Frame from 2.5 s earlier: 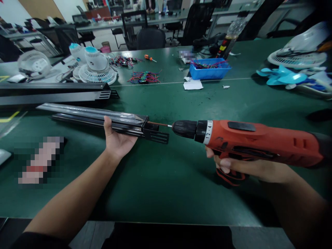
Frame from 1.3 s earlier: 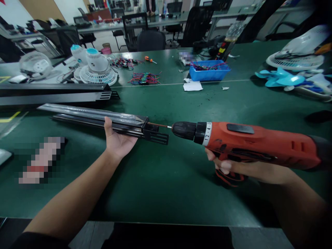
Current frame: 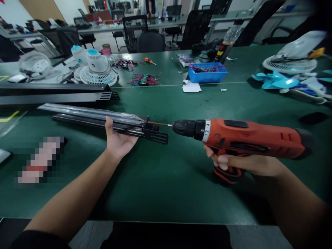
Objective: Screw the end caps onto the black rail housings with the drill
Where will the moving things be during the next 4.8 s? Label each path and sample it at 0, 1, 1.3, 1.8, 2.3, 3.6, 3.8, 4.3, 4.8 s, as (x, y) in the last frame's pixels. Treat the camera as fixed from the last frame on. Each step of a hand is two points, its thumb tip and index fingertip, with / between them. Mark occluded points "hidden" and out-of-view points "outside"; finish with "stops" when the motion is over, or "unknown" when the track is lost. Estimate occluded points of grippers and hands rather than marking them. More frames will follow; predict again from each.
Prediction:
red cordless drill: (238, 138) (229, 128) (229, 128) (229, 130) (230, 132) (230, 140) (230, 142) (230, 143) (230, 138)
right hand: (211, 157)/(209, 155) (211, 149)/(205, 145) (210, 149)/(205, 144) (215, 152)/(203, 136) (220, 162)/(197, 140) unknown

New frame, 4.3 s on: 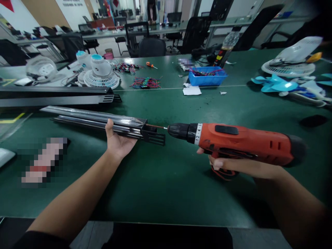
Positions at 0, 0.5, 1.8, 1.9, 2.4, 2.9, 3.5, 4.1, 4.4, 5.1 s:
red cordless drill: (230, 145) (229, 140) (228, 135) (228, 135) (229, 137) (232, 138) (232, 141) (223, 135) (220, 129) (231, 137)
right hand: (208, 160)/(199, 148) (209, 159)/(205, 153) (210, 156)/(205, 153) (210, 156)/(203, 150) (211, 156)/(209, 157) (213, 159)/(203, 154) (208, 159)/(209, 163) (202, 153)/(193, 142) (202, 147)/(194, 137) (215, 158)/(201, 145)

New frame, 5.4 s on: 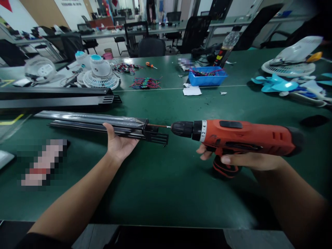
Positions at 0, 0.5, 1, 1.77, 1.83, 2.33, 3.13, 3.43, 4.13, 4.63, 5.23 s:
right hand: (217, 160)/(206, 144) (214, 161)/(199, 148) (217, 165)/(207, 153) (212, 160)/(207, 153) (212, 160)/(208, 154) (213, 159)/(208, 153) (212, 161)/(207, 155) (212, 162)/(208, 154) (211, 157)/(208, 155) (212, 157)/(207, 154) (215, 151)/(206, 152)

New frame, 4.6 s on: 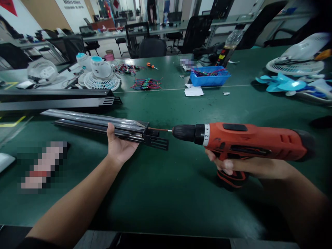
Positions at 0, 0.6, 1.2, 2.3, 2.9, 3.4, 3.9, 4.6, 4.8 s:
right hand: (216, 163)/(211, 159) (219, 156)/(209, 156) (218, 152)/(209, 155) (218, 164)/(212, 161) unknown

